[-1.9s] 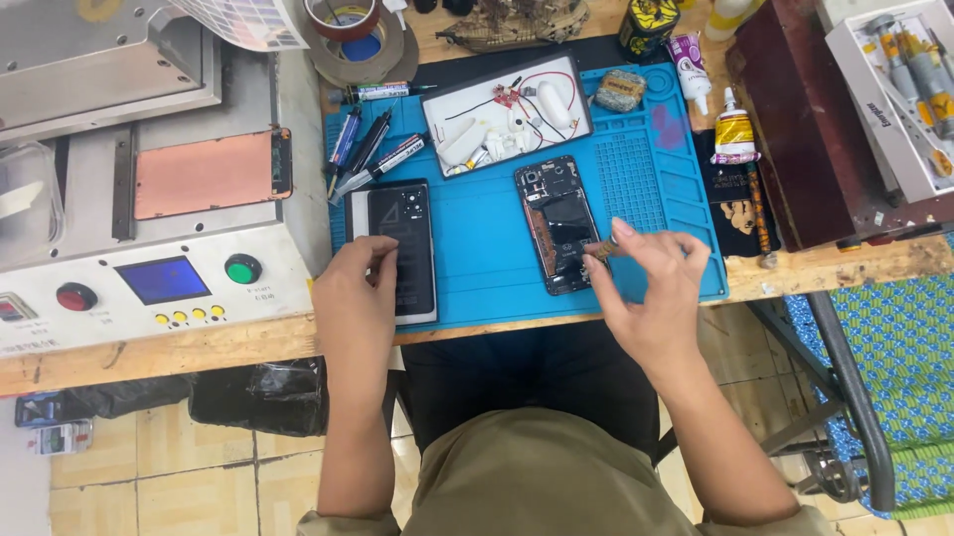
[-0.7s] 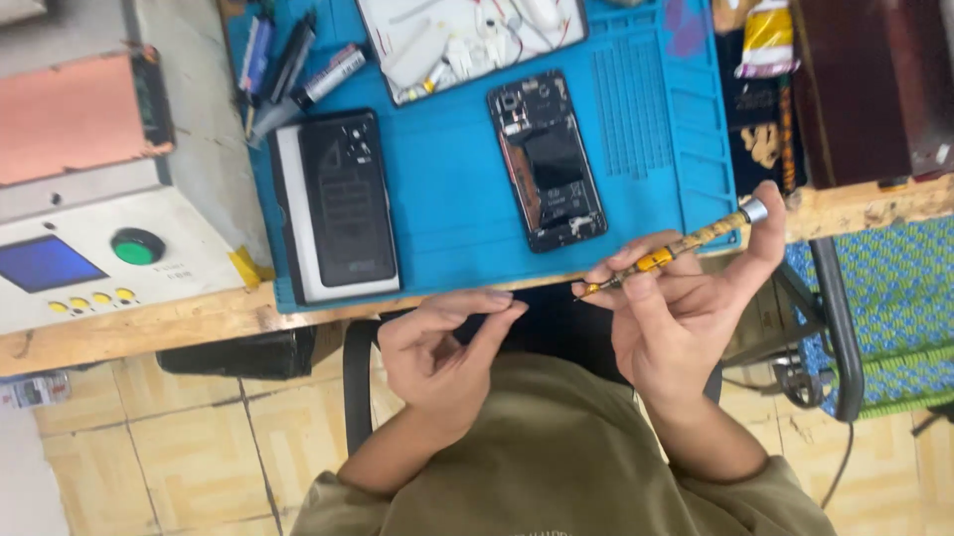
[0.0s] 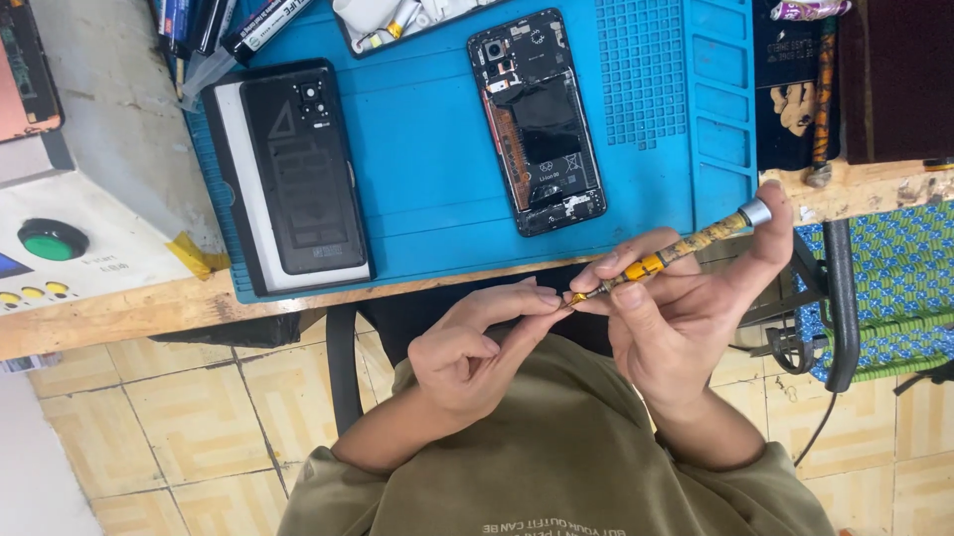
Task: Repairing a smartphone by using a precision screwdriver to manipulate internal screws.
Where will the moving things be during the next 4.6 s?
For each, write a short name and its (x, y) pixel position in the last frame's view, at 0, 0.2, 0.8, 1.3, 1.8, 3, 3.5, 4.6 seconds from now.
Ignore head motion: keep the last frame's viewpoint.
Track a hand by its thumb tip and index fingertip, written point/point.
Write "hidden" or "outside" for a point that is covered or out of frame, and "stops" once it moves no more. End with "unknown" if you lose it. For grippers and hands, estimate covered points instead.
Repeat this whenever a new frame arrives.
orange patterned precision screwdriver: (674, 252) (676, 259) (667, 260) (575, 197) (543, 207) (557, 194) (531, 210) (688, 248)
left hand: (560, 332)/(493, 351) (560, 319)/(496, 360) (578, 297)/(531, 286) (532, 271)/(513, 265) (533, 282)/(514, 270) (274, 135)/(268, 148) (300, 180)/(295, 171) (547, 331)/(512, 335)
right hand: (625, 280)/(766, 197) (622, 281)/(775, 213) (599, 263)/(761, 246) (545, 216)/(612, 180) (525, 238)/(573, 195) (537, 209)/(568, 183) (508, 222)/(529, 188) (650, 277)/(797, 190)

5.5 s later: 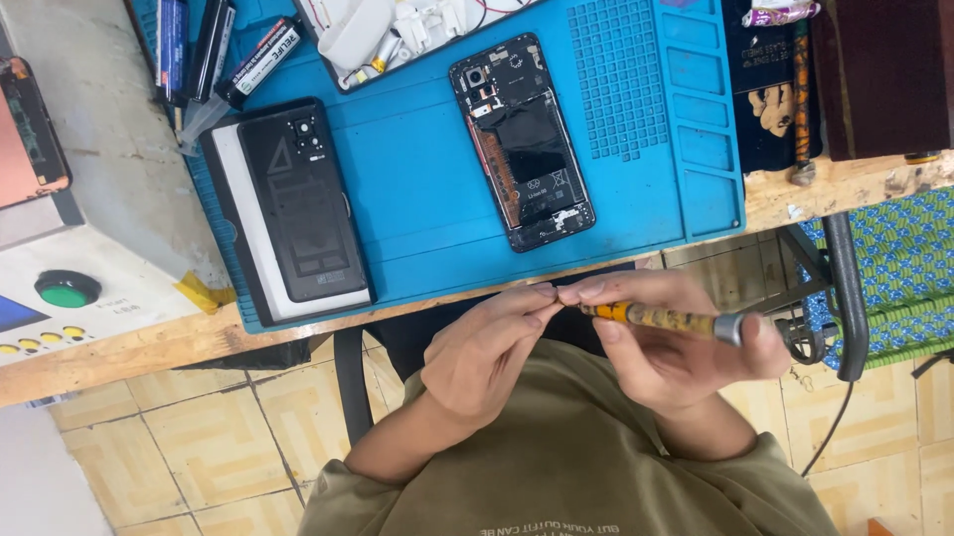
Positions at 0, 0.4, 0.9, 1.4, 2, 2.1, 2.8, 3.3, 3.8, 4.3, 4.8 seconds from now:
orange patterned precision screwdriver: (656, 317) (626, 311) (563, 228) (530, 251) (548, 244) (537, 241) (523, 240) (523, 242) (527, 238) (532, 236) (543, 238)
left hand: (547, 322)/(538, 320) (559, 305)/(547, 294) (505, 304)/(498, 300) (453, 322)/(435, 320) (267, 214)/(246, 201) (274, 210)/(254, 192) (265, 225)/(278, 194) (434, 258)/(433, 238) (438, 232)/(455, 234) (435, 236)/(447, 245) (430, 235)/(442, 251)
right hand: (604, 309)/(756, 337) (581, 301)/(689, 321) (543, 242)/(599, 203) (523, 260)/(536, 250) (518, 238)/(557, 243) (509, 263)/(555, 216) (515, 244)/(516, 236) (510, 250)/(514, 218) (521, 248)/(528, 225) (528, 242)/(542, 220) (532, 246)/(558, 222)

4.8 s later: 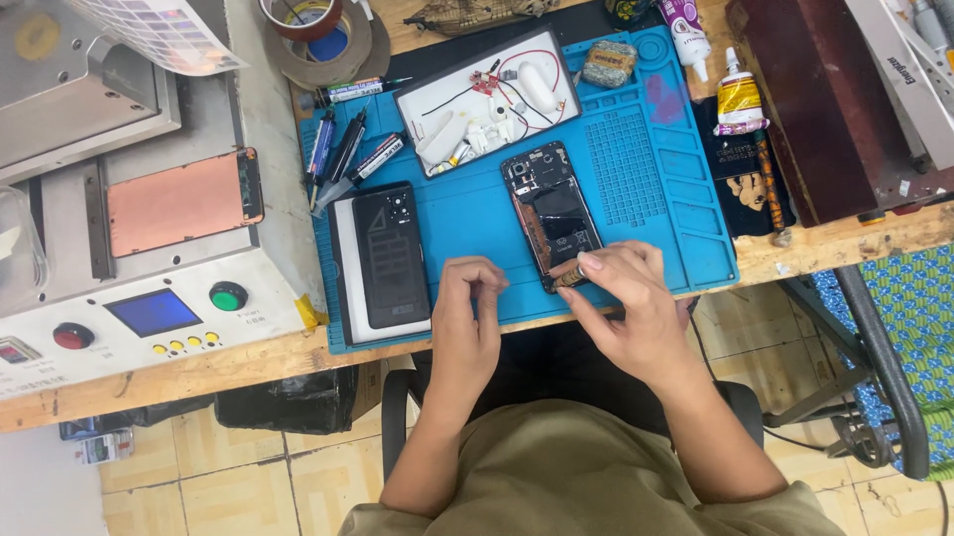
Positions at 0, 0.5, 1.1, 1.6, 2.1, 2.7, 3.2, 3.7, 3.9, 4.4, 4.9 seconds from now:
orange patterned precision screwdriver: (571, 277) (562, 280) (639, 290) (644, 297) (666, 304) (659, 227) (622, 237) (621, 240) (622, 241) (608, 256) (607, 259)
left hand: (485, 276)/(493, 285) (485, 284)/(503, 300) (563, 363)/(486, 365) (566, 362)/(488, 367) (575, 353)/(510, 338) (540, 303)/(553, 288) (549, 301)/(562, 284) (556, 299)/(561, 285) (551, 300)/(561, 283) (555, 308)/(550, 282) (353, 279)/(348, 258)
right hand: (563, 288)/(581, 260) (546, 295)/(565, 261) (617, 317)/(701, 230) (613, 327)/(702, 243) (616, 323)/(735, 270) (633, 246)/(695, 193) (604, 262)/(648, 210) (604, 262)/(648, 214) (606, 263)/(649, 216) (585, 281)/(621, 237) (599, 252)/(616, 246)

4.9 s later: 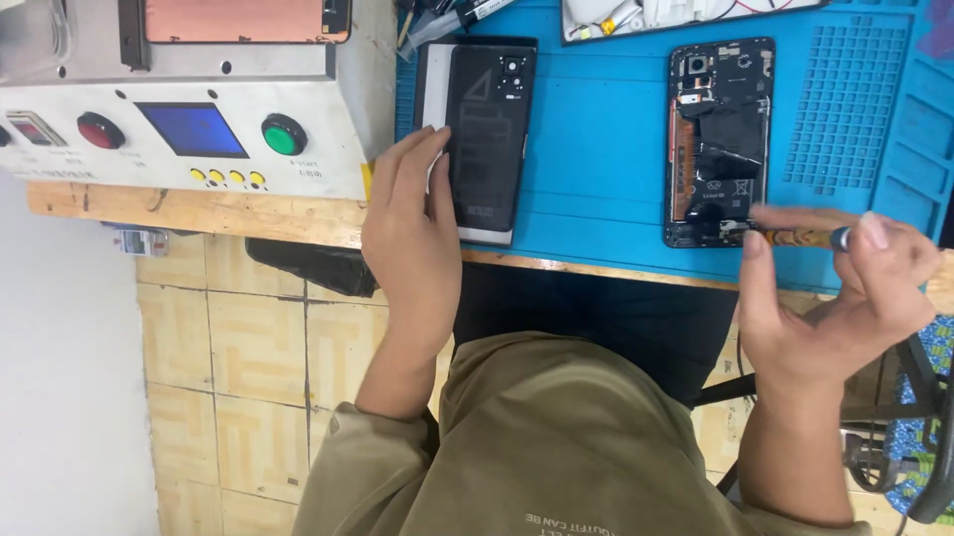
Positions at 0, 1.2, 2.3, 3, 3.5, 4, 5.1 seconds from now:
orange patterned precision screwdriver: (796, 237) (801, 232) (945, 290) (877, 322) (898, 352) (905, 222) (832, 258)
black phone back cover: (484, 140) (484, 140) (484, 140) (484, 140) (484, 140) (484, 140) (448, 135)
left hand: (442, 161)/(445, 133) (460, 154)/(445, 149) (620, 282)/(596, 269) (722, 343)/(690, 312) (732, 323)/(708, 305) (700, 243)/(712, 238) (433, 169)/(405, 134)
right hand: (770, 220)/(849, 230) (777, 229)/(850, 230) (844, 264)/outside (814, 332)/outside (790, 338)/outside (816, 232)/outside (795, 250)/(803, 238)

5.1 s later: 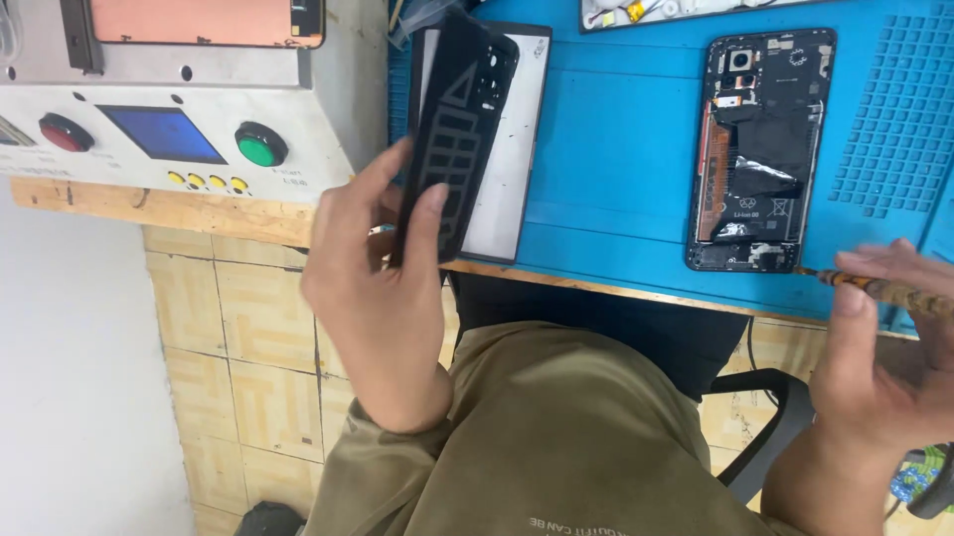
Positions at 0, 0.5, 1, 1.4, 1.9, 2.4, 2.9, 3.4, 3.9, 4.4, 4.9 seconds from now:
orange patterned precision screwdriver: (888, 292) (884, 299) (888, 306) (907, 300) (941, 327) (904, 421) (920, 412) outside outside outside outside
black phone back cover: (453, 141) (301, 188) (478, 142) (488, 135) stops
left hand: (436, 190)/(403, 151) (303, 253)/(259, 240) (471, 193)/(461, 139) (482, 175)/(480, 120) (743, 301)/(774, 277) (733, 280)/(745, 270) (720, 285)/(715, 251) (722, 290)/(720, 264) (702, 303)/(710, 298) (721, 292)/(727, 276) (740, 394)/(805, 412)
right hand: (846, 279)/(857, 265) (847, 285)/(853, 271) (828, 296)/(950, 320) (851, 278)/outside (844, 301)/outside (833, 365)/(879, 344) (843, 357)/(857, 339) (846, 307)/(883, 304) (874, 302)/(900, 305) (882, 293)/(939, 297) (894, 285)/outside

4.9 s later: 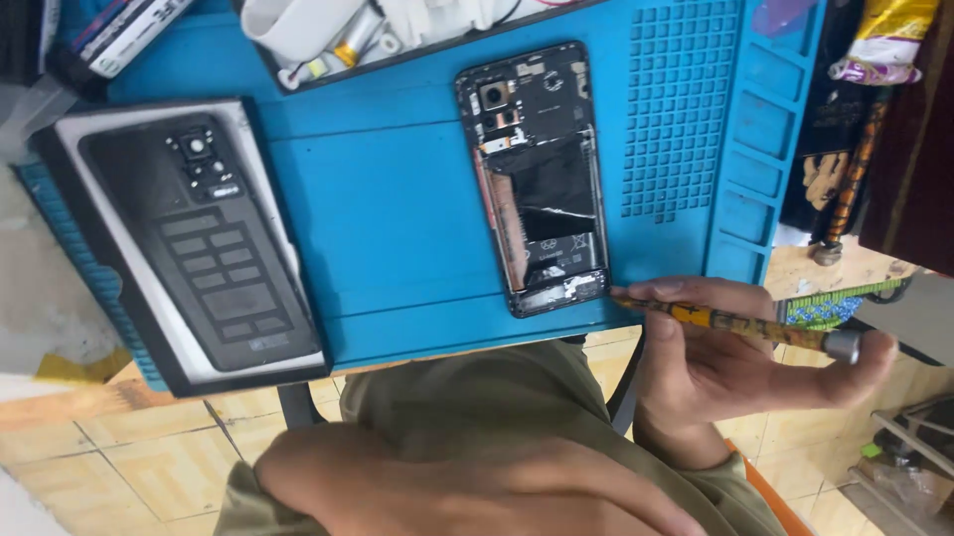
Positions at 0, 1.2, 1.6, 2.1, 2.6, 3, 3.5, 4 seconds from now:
orange patterned precision screwdriver: (738, 323) (672, 14) (647, 46) (627, 54) (647, 25) (623, 25) (624, 38) (646, 17)
left hand: (541, 503)/(596, 515) (526, 342)/(556, 301) (528, 335)/(551, 299) (529, 331)/(550, 298) stops
right hand: (669, 293)/(865, 345) (594, 55)/outside (573, 74)/outside (578, 71)/(713, 23) (613, 64)/outside (574, 83)/outside (589, 108)/(710, 31) (598, 78)/outside

